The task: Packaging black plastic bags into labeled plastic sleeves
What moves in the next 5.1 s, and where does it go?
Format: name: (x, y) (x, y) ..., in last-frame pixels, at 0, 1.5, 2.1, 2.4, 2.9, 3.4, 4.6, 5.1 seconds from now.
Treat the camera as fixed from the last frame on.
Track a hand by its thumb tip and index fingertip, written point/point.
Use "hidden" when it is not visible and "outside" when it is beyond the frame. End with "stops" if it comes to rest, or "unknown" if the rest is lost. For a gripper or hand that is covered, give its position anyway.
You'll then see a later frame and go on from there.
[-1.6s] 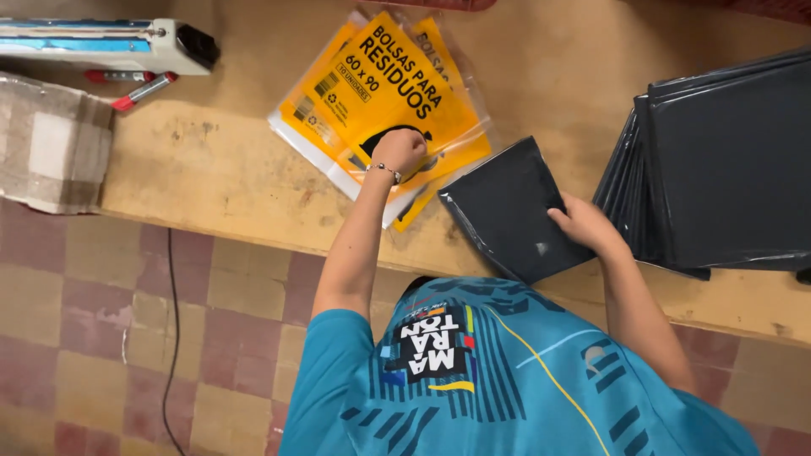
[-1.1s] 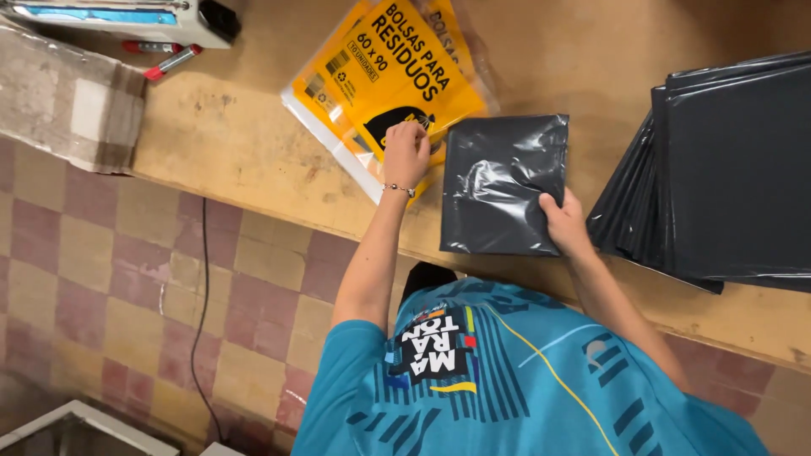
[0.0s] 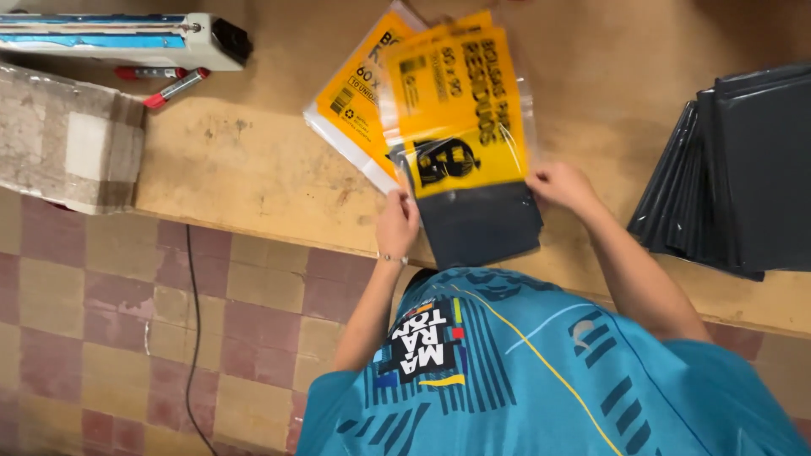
yellow labeled plastic sleeve: (459, 117) (287, 145) stops
folded black plastic bags: hidden (777, 173) (785, 165) (782, 163) (571, 189) (553, 201) (541, 210) (541, 198)
yellow labeled plastic sleeve: hidden (477, 165) (473, 171) (477, 162) (447, 98) (433, 94) (446, 84) (442, 83)
left hand: (413, 204)/(408, 198) (404, 170)/(386, 156) (460, 217)/(453, 193) (464, 175)/(456, 183) (384, 55)/(377, 45) (461, 173)/(453, 168) (468, 141)/(464, 139) (470, 140)/(462, 142)
right hand: (525, 181)/(534, 186) (732, 205)/(753, 193) (737, 202)/(752, 188) (746, 209)/(756, 192) (543, 239)/(535, 217) (583, 213)/(617, 195) (580, 221)/(583, 221) (579, 212)/(582, 212)

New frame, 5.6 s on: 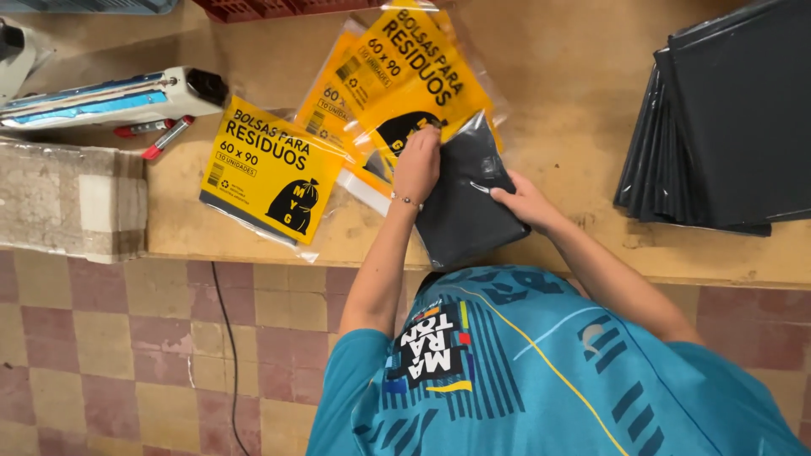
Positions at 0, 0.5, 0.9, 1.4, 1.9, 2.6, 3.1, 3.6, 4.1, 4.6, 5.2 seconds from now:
folded black plastic bags: (466, 193) (462, 194) (481, 247) (396, 166) hidden hidden hidden hidden hidden hidden hidden
yellow labeled plastic sleeve: (416, 86) (413, 95) (461, 167) (397, 155) (248, 163) (277, 181) stops
folded black plastic bags: hidden hidden hidden hidden hidden hidden hidden (802, 125) outside (526, 192) (551, 190)
yellow labeled plastic sleeve: hidden hidden (343, 118) (343, 118) (343, 118) (343, 118) (412, 111) (406, 107) (407, 107) (402, 111) (404, 103)
left hand: (436, 144)/(437, 142) (395, 196)/(388, 186) (437, 264)/(435, 258) (328, 181)/(324, 164) (259, 184)/(261, 180) (382, 197)/(373, 182) (434, 193)/(429, 161) (430, 171)/(404, 147) (452, 184)/(446, 177) (485, 168)/(478, 154) (450, 181)/(439, 163)
right hand: (488, 185)/(489, 173) (488, 131)/(495, 134) (527, 227)/(535, 236) (485, 341)/(435, 368) unknown

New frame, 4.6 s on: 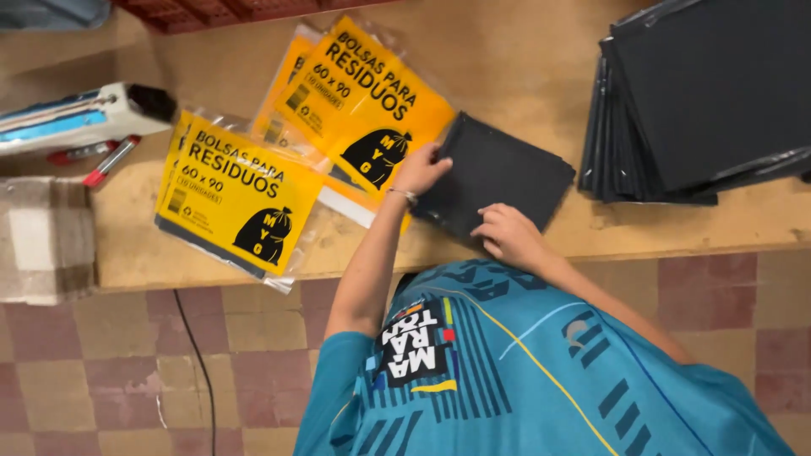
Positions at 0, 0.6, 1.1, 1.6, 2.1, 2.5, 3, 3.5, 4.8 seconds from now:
folded black plastic bags: (494, 181) (517, 178) (511, 180) (512, 174) (460, 188) (497, 175) (438, 192) (439, 190) (414, 163)
yellow labeled plastic sleeve: (364, 111) (365, 103) (363, 100) (364, 100) (364, 93) (361, 95) (368, 97) (350, 95) (450, 89)
left hand: (452, 162)/(443, 149) (419, 178)/(406, 161) (416, 146)/(407, 142) (412, 135)/(409, 139) (425, 143)/(408, 129) (405, 131)/(406, 134) (413, 142)/(412, 144) (399, 152)/(397, 152) (380, 185)/(380, 177)
right hand: (482, 237)/(477, 234) (552, 160)/(551, 153) (550, 165)/(550, 157) (546, 168)/(548, 161) (488, 177)/(489, 172) (527, 169)/(527, 164) (459, 175)/(458, 170) (447, 96)/(449, 105) (458, 132)/(456, 146)

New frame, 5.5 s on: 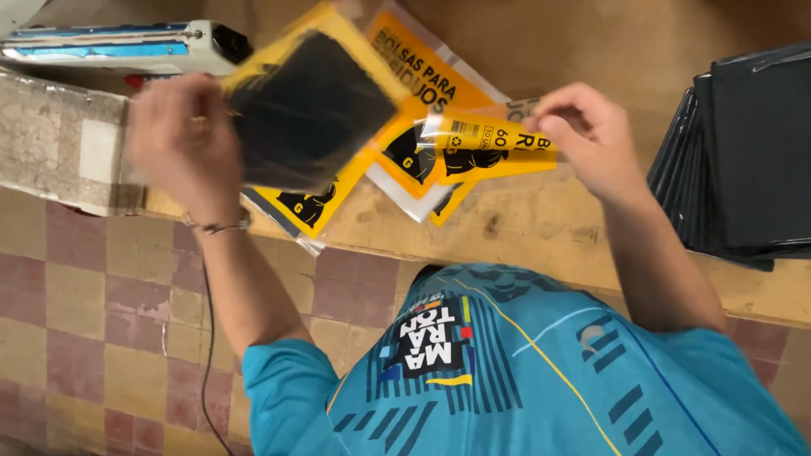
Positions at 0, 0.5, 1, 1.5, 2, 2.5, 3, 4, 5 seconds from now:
yellow labeled plastic sleeve: (317, 101) (283, 125) stops
folded black plastic bags: hidden outside (734, 152) (555, 200) (576, 207) (565, 192) (565, 185) (517, 197) (488, 229)
yellow labeled plastic sleeve: (492, 143) (489, 139) (489, 132) (469, 98) (456, 104) (463, 93) (474, 93) (470, 89) (480, 140)
left hand: (200, 74)/(213, 88) (357, 169)/(365, 175) (458, 127)/(455, 115) (462, 178)/(467, 153) (466, 147)/(462, 142) (481, 125)/(481, 129) (472, 149)/(469, 150) (474, 141)/(475, 139) (425, 220)/(427, 213)
right hand: (542, 121)/(535, 115) (714, 185)/(742, 157) (605, 207)/(610, 214) (579, 204)/(621, 167) (611, 199)/(616, 191) (604, 197)/(609, 192) (606, 185)/(609, 180) (552, 189)/(555, 182) (544, 203)/(553, 203)

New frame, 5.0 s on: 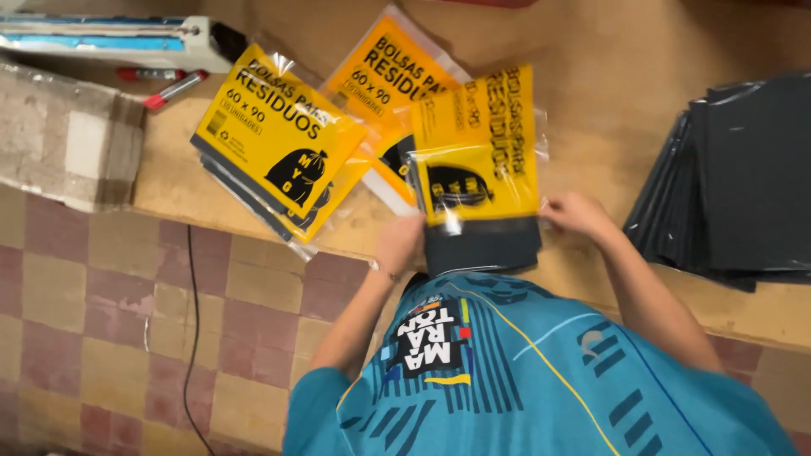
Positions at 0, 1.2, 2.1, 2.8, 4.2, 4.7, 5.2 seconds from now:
yellow labeled plastic sleeve: (476, 149) (260, 119) (269, 128) stops
folded black plastic bags: hidden (808, 195) (553, 201) (546, 208) (481, 208) (475, 203) (490, 221)
yellow labeled plastic sleeve: (393, 79) (393, 79) (393, 79) (425, 116) (419, 108) (415, 104) (494, 116)
left hand: (419, 227)/(421, 220) (288, 155)/(288, 170) (505, 173)/(495, 161) (455, 174)/(457, 166) (454, 162)/(453, 162) (411, 204)/(390, 197) (433, 200)/(415, 198)
right hand: (538, 215)/(546, 215) (711, 209)/(733, 199) (569, 201)/(592, 171) (577, 203)/(578, 194) (500, 153)/(506, 145) (494, 111)/(497, 112) (552, 191)/(549, 195)

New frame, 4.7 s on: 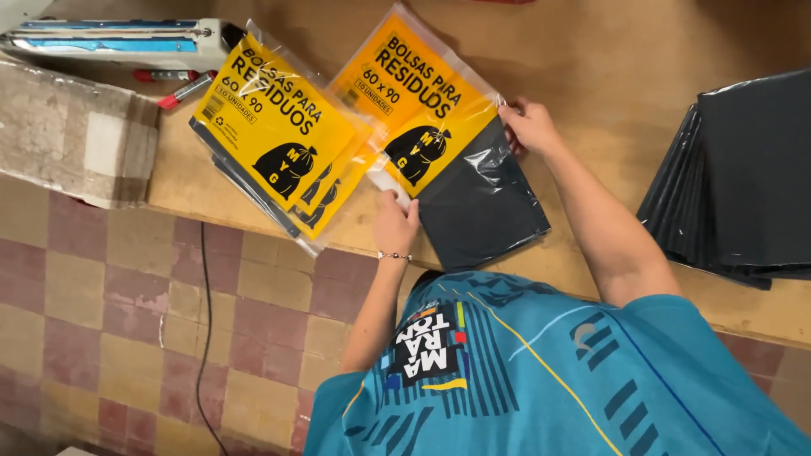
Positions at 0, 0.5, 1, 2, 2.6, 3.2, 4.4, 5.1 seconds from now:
folded black plastic bags: (479, 200) (495, 219) (500, 223) (500, 188) hidden hidden hidden hidden
yellow labeled plastic sleeve: (418, 101) (498, 112) (524, 113) (489, 182) (286, 122) (298, 131) stops
folded black plastic bags: hidden hidden hidden hidden outside (591, 197) (566, 194) (486, 210)
left hand: (415, 201)/(395, 194) (437, 197)/(419, 196) (452, 179)/(438, 177) (404, 207)/(423, 181) (323, 172)/(310, 173) (477, 166)/(469, 159) (454, 151)/(444, 151) (462, 149)/(457, 144)
right hand: (499, 108)/(502, 109) (557, 188)/(555, 192) (560, 200)/(559, 205) (560, 228)/(548, 231) (716, 207)/(740, 202) (548, 244)/(558, 234) (593, 202)/(599, 201) (495, 200)/(496, 195)

